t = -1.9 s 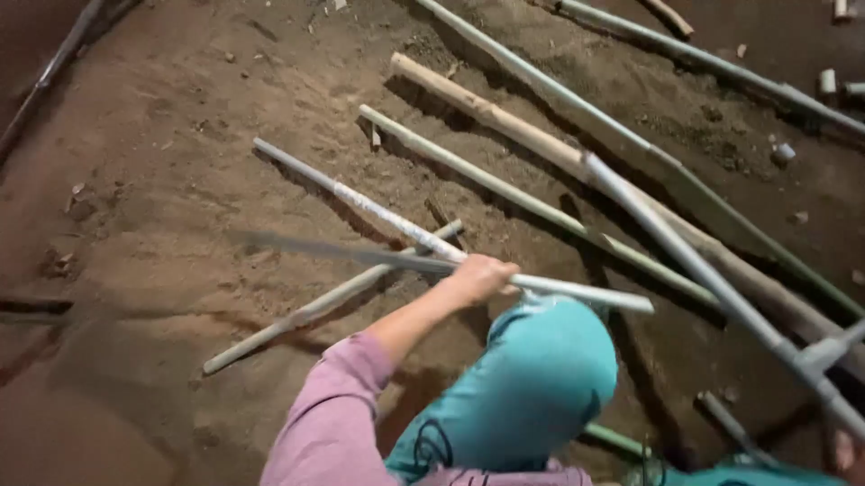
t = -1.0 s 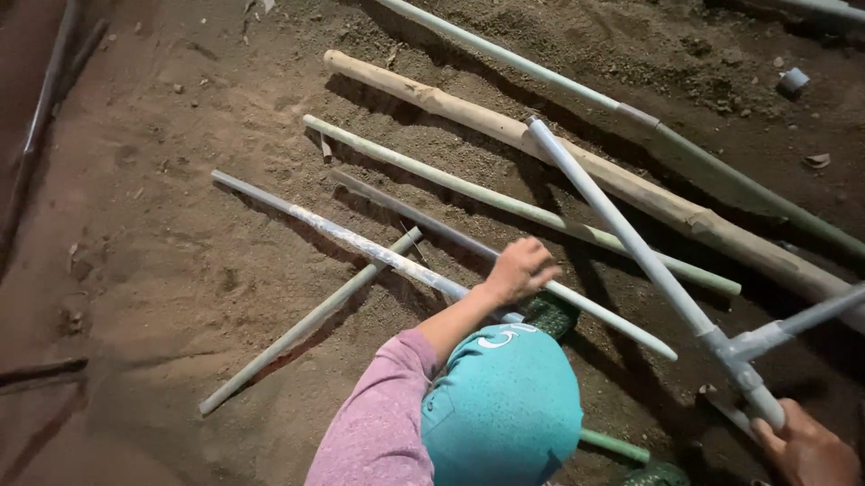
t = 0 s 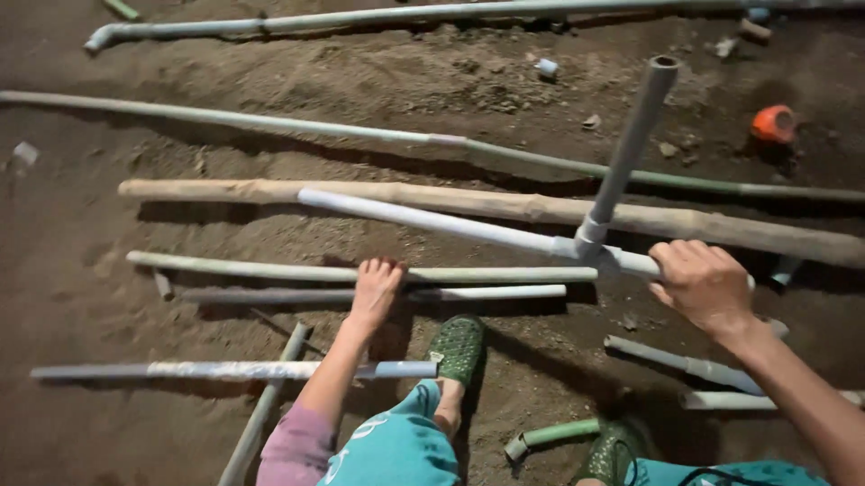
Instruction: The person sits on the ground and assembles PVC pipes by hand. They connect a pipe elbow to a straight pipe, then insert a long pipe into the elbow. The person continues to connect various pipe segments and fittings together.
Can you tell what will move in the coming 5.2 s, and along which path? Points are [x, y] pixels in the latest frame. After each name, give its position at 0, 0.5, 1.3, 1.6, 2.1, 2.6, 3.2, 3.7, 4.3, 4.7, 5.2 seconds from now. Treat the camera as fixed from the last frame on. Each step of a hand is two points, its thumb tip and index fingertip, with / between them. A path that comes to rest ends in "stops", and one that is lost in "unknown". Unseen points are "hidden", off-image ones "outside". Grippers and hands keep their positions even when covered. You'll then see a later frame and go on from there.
T-shaped PVC pipe assembly: [547, 244] [517, 278] [451, 335] [467, 331] [496, 309] [506, 289] [452, 289] [439, 298] [429, 300] [422, 298] [421, 294]
brownish-gray PVC elbow: [770, 329] [770, 329] [770, 329] [770, 329] [753, 316] [772, 302] [712, 247] [416, 449] [397, 408] [440, 372] [462, 350]
left hand: [395, 275]/[401, 264] [488, 276]/[477, 246] [479, 257]/[486, 269] [480, 258]/[484, 272] [503, 257]/[504, 264] [513, 265]/[513, 269] [510, 264]/[512, 264] [518, 280]/[512, 274] [526, 282]/[511, 280] [515, 303]/[509, 268] [504, 300]/[498, 266]
right hand: [657, 279]/[665, 264] [608, 306]/[617, 289] [627, 283]/[634, 281] [729, 321]/[720, 319] [742, 344]/[769, 334] [754, 324]/[771, 316] [721, 234]/[723, 210] [558, 298]/[552, 248] [518, 294]/[509, 243] [506, 305]/[500, 271] [507, 288]/[507, 261]

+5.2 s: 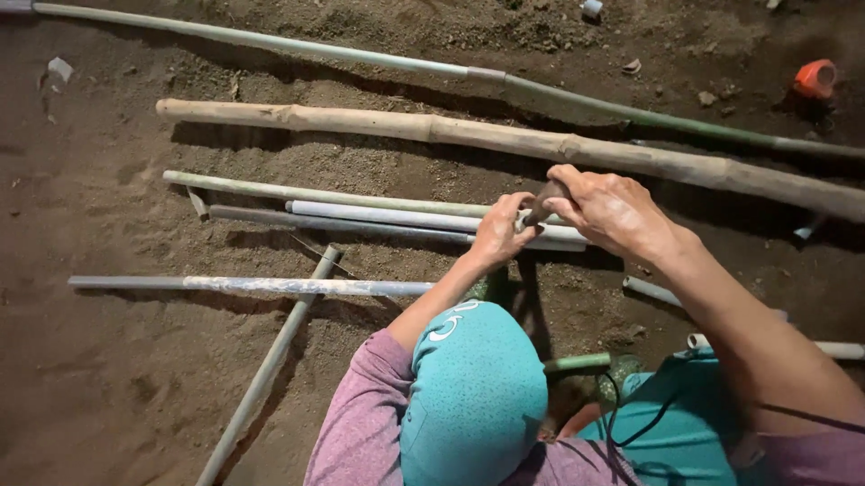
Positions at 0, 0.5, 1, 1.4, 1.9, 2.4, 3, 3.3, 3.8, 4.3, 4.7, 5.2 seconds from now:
brownish-gray PVC elbow: [553, 193] [594, 184] [593, 181] [583, 165] [571, 155] [523, 180] [542, 176] [564, 177] [575, 174] [569, 157] [576, 163] [590, 173]
left hand: [538, 232]/[535, 200] [535, 226]/[532, 221] [546, 232]/[533, 216] [540, 226]/[532, 217] [532, 224]/[531, 219] [530, 230]/[545, 212] [533, 227]/[539, 212] [532, 229]/[534, 216] [527, 233]/[526, 222] stops
right hand: [554, 203]/[554, 180] [588, 187]/[567, 164] [556, 193]/[578, 186] [540, 194]/[565, 180] [553, 190]/[540, 132] [590, 205]/[545, 145] [566, 206]/[598, 180] [557, 201]/[594, 205] [561, 210]/[565, 169] [534, 182]/[533, 131] [540, 178]/[532, 140] [554, 183]/[563, 175]

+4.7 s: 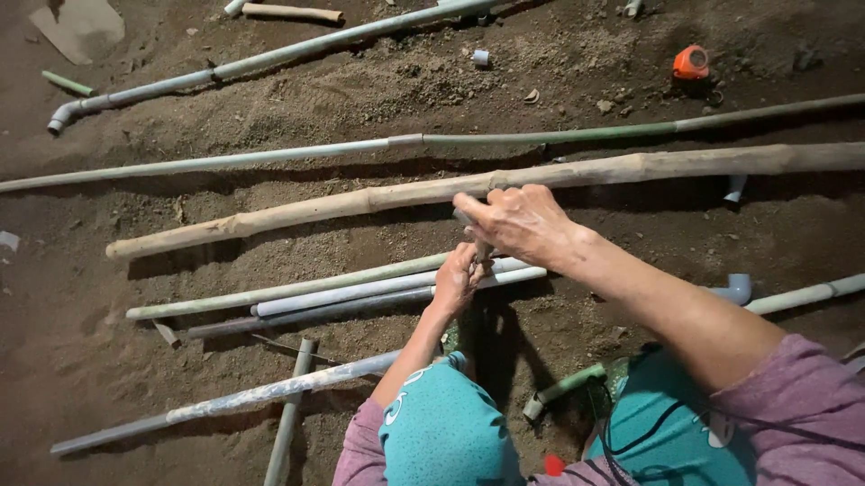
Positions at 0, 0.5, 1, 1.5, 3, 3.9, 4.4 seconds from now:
T-shaped PVC pipe assembly: [419, 279] [418, 279] [420, 280] [422, 279] [418, 282] [423, 279] [442, 271]
brownish-gray PVC elbow: [474, 220] [487, 227] [488, 231] [464, 239] [488, 240] [467, 228] [490, 190]
left hand: [485, 268]/[479, 264] [484, 266]/[479, 263] [480, 267]/[478, 258] [480, 272]/[472, 268] [486, 268]/[481, 264] [490, 263]/[481, 264] [515, 239]/[508, 239]
right hand: [470, 224]/[452, 193] [483, 225]/[490, 215] [503, 271]/[482, 238] [467, 255]/[459, 223] [508, 264]/[494, 226] [466, 238]/[454, 227] [481, 198]/[485, 191]

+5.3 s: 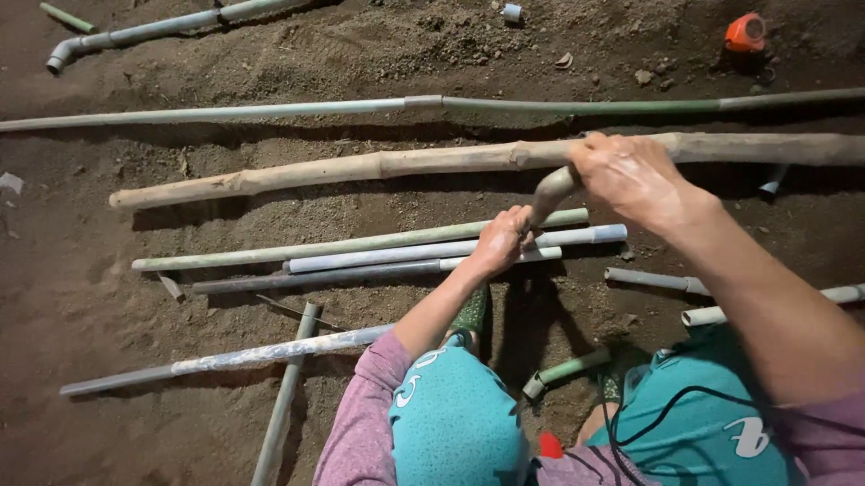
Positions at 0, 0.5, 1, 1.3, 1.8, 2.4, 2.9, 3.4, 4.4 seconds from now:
brownish-gray PVC elbow: [556, 185] [545, 192] [532, 178] [527, 177] [550, 190] [540, 204] [526, 202] [540, 196] [554, 205]
right hand: [587, 164]/[587, 171] [562, 217]/[579, 211] [529, 185]/[528, 138] [521, 187]/[500, 176] [556, 171]/[585, 176] [542, 255]/[567, 245] [510, 195]/[490, 173] [516, 179]/[525, 174] [592, 219]/[601, 220]

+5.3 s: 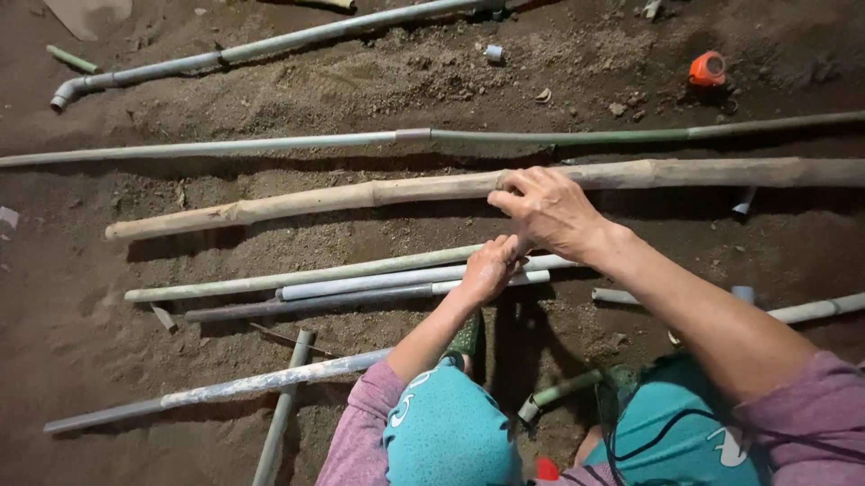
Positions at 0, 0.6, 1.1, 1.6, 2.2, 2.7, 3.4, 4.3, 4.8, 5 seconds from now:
brownish-gray PVC elbow: [519, 205] [539, 228] [525, 228] [526, 204] [537, 232] [519, 221] [537, 227] [531, 205] [538, 228] [536, 233]
right hand: [506, 227]/[503, 203] [547, 212]/[571, 231] [532, 273]/[541, 268] [524, 209]/[515, 214] [549, 241]/[573, 246] [514, 266]/[521, 250] [551, 233]/[570, 233] [529, 224]/[530, 218] [551, 242]/[575, 243] [542, 253]/[565, 254]

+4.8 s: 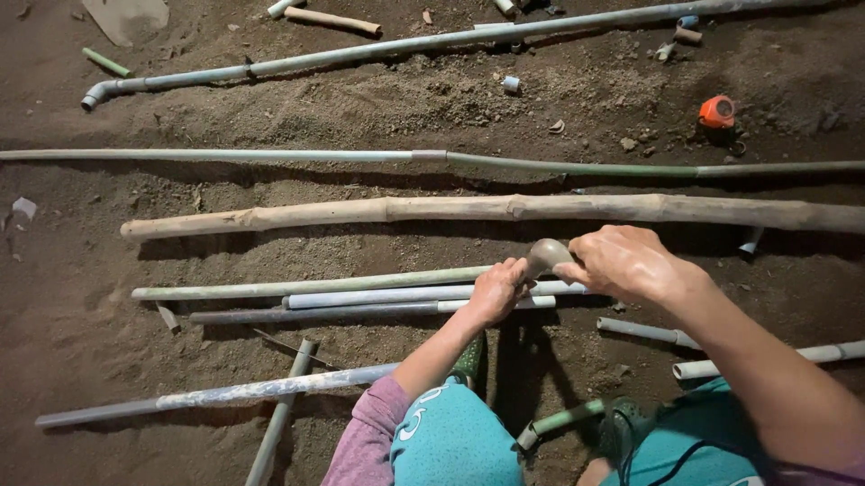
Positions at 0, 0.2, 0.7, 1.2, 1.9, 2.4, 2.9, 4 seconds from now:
brownish-gray PVC elbow: [549, 254] [547, 258] [540, 230] [548, 246] [548, 254] [541, 249] [527, 253] [549, 244]
right hand: [562, 268]/[584, 270] [552, 278]/[574, 281] [540, 256]/[536, 241] [552, 255]/[558, 235] [570, 284]/[588, 274] [538, 272]/[572, 269] [527, 272]/[529, 244] [576, 245]/[561, 230]

